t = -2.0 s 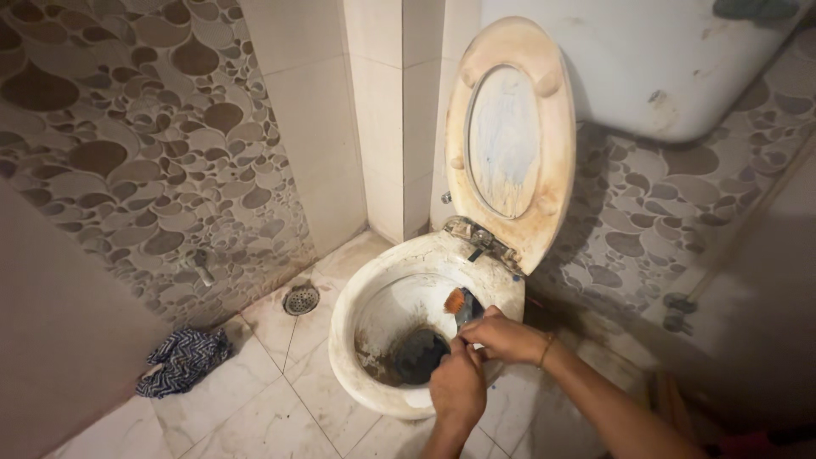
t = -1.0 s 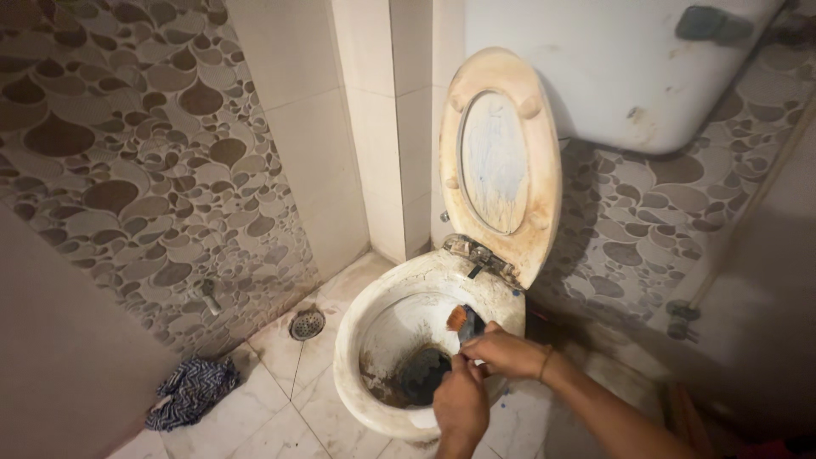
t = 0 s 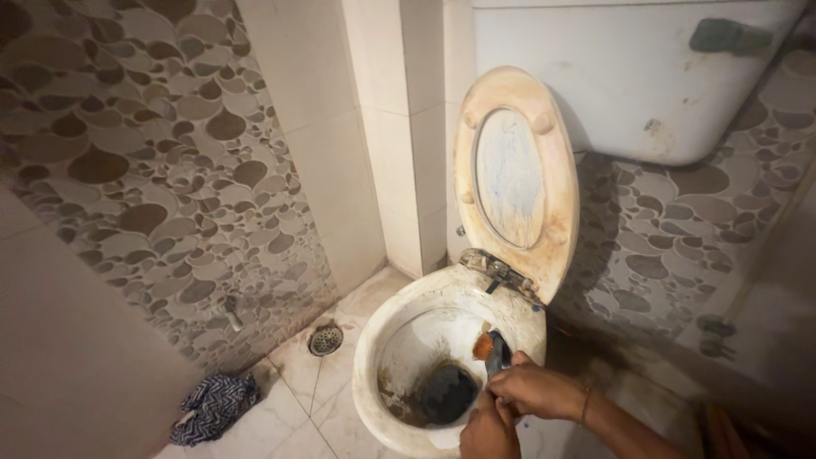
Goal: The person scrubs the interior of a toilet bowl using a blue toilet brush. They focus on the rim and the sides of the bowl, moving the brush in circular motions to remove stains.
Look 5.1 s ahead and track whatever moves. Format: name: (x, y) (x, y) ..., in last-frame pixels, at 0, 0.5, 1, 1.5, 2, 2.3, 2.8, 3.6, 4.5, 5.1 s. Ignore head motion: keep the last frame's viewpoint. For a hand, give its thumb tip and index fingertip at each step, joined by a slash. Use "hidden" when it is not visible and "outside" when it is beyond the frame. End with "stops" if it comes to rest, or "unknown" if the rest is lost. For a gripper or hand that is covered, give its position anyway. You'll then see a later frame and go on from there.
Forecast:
left hand: (502, 398)/(490, 391) (512, 410)/(499, 405) (509, 411)/(501, 407) (508, 414)/(500, 413) (508, 406)/(500, 408) (509, 414)/(504, 417) (508, 413)/(501, 418) (501, 394)/(495, 400) (512, 412)/(504, 411) (506, 406)/(500, 408)
right hand: (503, 412)/(501, 405) (501, 407)/(504, 415) (512, 421)/(508, 415) (513, 424)/(504, 418) (513, 416)/(506, 409) (506, 415)/(508, 418) (511, 420)/(509, 416) (509, 407)/(501, 402) (518, 424)/(509, 415) (511, 418)/(506, 411)

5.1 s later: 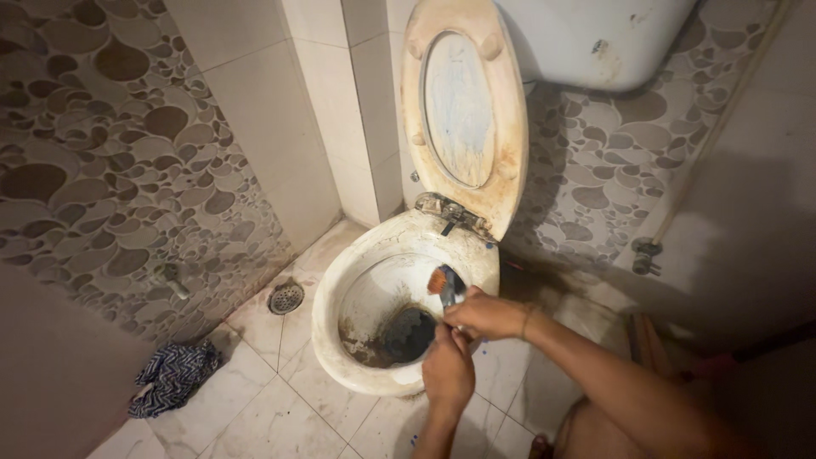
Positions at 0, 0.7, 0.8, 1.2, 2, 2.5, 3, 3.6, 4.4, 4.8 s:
left hand: (457, 330)/(451, 333) (452, 322)/(449, 327) (458, 331)/(456, 335) (454, 320)/(450, 324) (455, 346)/(452, 347) (452, 339)/(451, 343) (451, 327)/(449, 329) (452, 315)/(450, 317) (460, 328)/(457, 331) (456, 319)/(449, 321)
right hand: (462, 339)/(457, 334) (459, 330)/(455, 325) (463, 336)/(461, 332) (459, 328)/(459, 326) (461, 350)/(461, 347) (460, 347)/(458, 342) (459, 331)/(459, 326) (460, 321)/(456, 317) (466, 333)/(463, 330) (464, 326)/(453, 322)

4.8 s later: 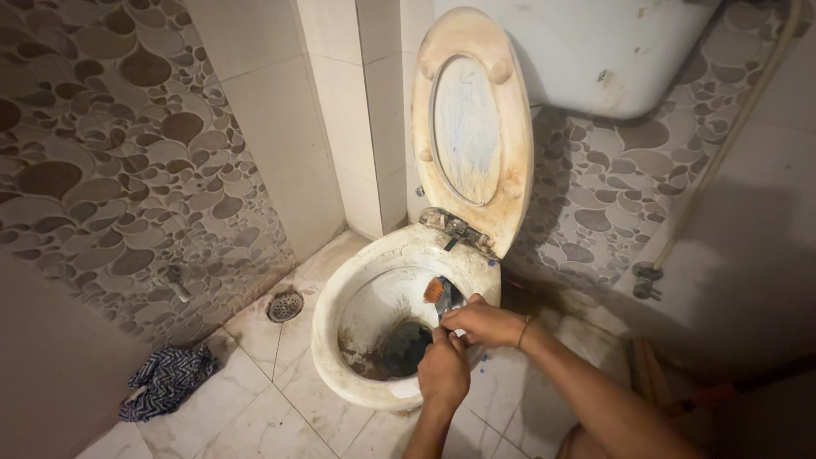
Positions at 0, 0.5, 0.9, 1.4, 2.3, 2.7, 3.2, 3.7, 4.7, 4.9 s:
blue toilet brush with orange bristles: (444, 298) (444, 296) (444, 293) (451, 298) (454, 299) (449, 296) (447, 295) (448, 296) (439, 320) (439, 331)
left hand: (454, 335)/(447, 337) (451, 333)/(445, 336) (450, 329)/(445, 333) (455, 336)/(451, 338) (453, 340)/(450, 349) (447, 335)/(443, 343) (443, 332)/(437, 340) (448, 335)/(443, 339) (440, 335)/(434, 345) (435, 351)/(431, 363)
right hand: (463, 342)/(452, 337) (460, 341)/(454, 338) (457, 339)/(454, 333) (465, 344)/(462, 338) (466, 345)/(460, 340) (459, 343)/(453, 338) (451, 343)/(446, 339) (459, 344)/(454, 340) (441, 355)/(439, 344) (439, 364)/(443, 358)

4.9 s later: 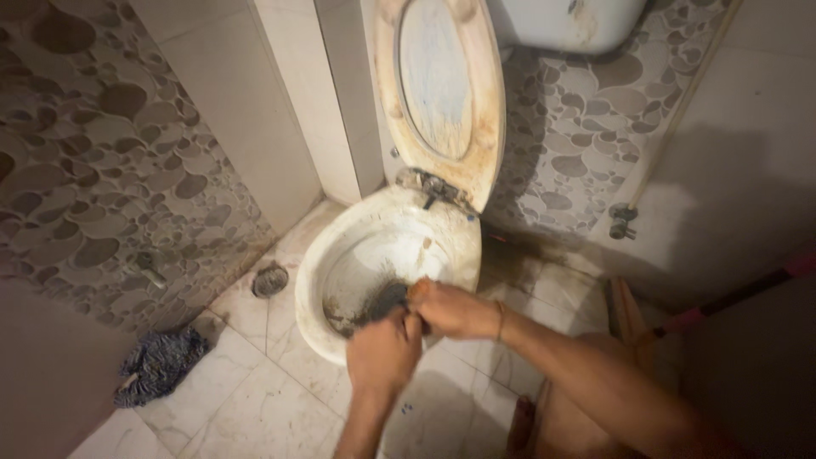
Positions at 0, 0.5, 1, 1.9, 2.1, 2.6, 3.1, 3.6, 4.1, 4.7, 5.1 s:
blue toilet brush with orange bristles: (417, 291) (422, 279) (428, 284) (429, 292) (430, 291) (431, 279) (432, 283) (424, 277) (415, 283) (391, 302) (383, 303)
left hand: (413, 310)/(411, 322) (419, 308)/(414, 321) (413, 318)/(405, 330) (415, 342)/(404, 345) (404, 344)/(396, 349) (407, 324)/(404, 332) (404, 321)/(403, 331) (408, 312)/(406, 327) (410, 317)/(401, 336) (399, 328)/(385, 349) (388, 330)/(375, 345)
right hand: (421, 322)/(424, 316) (426, 328)/(422, 316) (417, 335)/(417, 325) (420, 360)/(418, 348) (413, 368)/(416, 351) (413, 339)/(411, 329) (408, 337)/(406, 327) (412, 332)/(410, 319) (418, 327)/(411, 316) (407, 334)/(400, 321) (393, 331)/(386, 320)

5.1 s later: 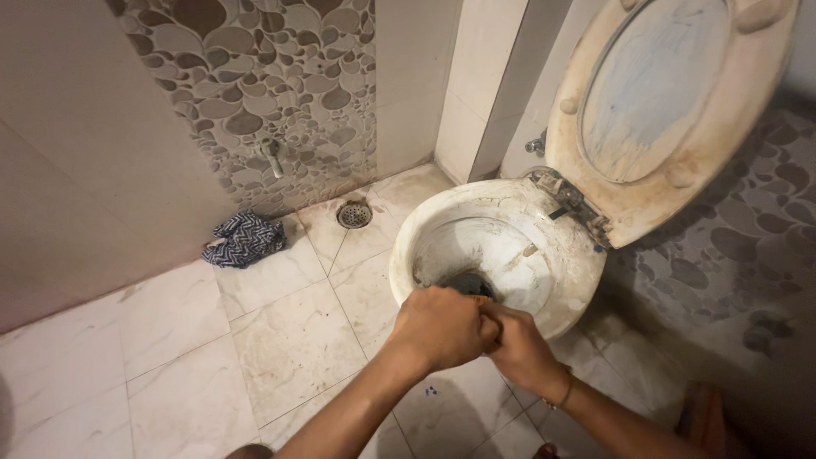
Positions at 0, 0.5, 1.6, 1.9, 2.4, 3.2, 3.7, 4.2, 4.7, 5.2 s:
blue toilet brush with orange bristles: (485, 300) hidden hidden hidden hidden hidden hidden hidden hidden (466, 325)
left hand: (484, 329)/(461, 336) (486, 321)/(462, 326) (505, 311)/(480, 306) (502, 313)/(475, 308) (492, 317)/(472, 317) (490, 318)/(465, 321) (498, 310)/(474, 308) (507, 309)/(476, 303) (514, 311)/(480, 300) (512, 308)/(477, 296)
right hand: (479, 331)/(475, 316) (480, 326)/(478, 311) (482, 312)/(483, 305) (483, 317)/(482, 312) (483, 322)/(476, 306) (481, 323)/(477, 310) (485, 313)/(481, 305) stops

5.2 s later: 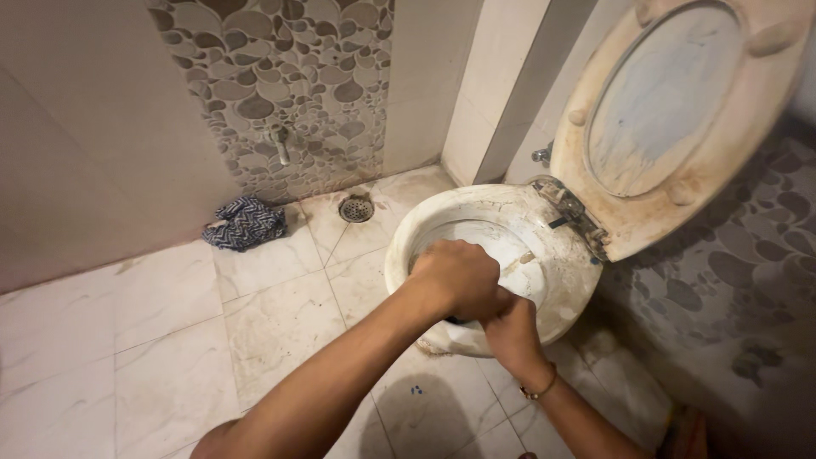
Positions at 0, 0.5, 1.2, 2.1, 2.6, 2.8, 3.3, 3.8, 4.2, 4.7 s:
blue toilet brush with orange bristles: (455, 319) (455, 317) (455, 310) (459, 313) (457, 315) (455, 314) (447, 310) (445, 313) (442, 309) (441, 307)
left hand: (501, 303)/(468, 290) (496, 304)/(460, 287) (493, 308)/(463, 280) (498, 310)/(472, 284) (495, 304)/(469, 283) (491, 307)/(468, 282) (488, 305)/(464, 279) (481, 304)/(454, 280) (469, 307)/(449, 278) (472, 299)/(447, 273)
right hand: (475, 305)/(475, 305) (471, 299)/(471, 301) (466, 288)/(469, 289) (472, 294)/(475, 296) (470, 294)/(470, 292) (468, 292)/(468, 290) (461, 292)/(464, 293) (459, 295)/(460, 292) (454, 290)/(456, 289) (454, 290)/(458, 303)

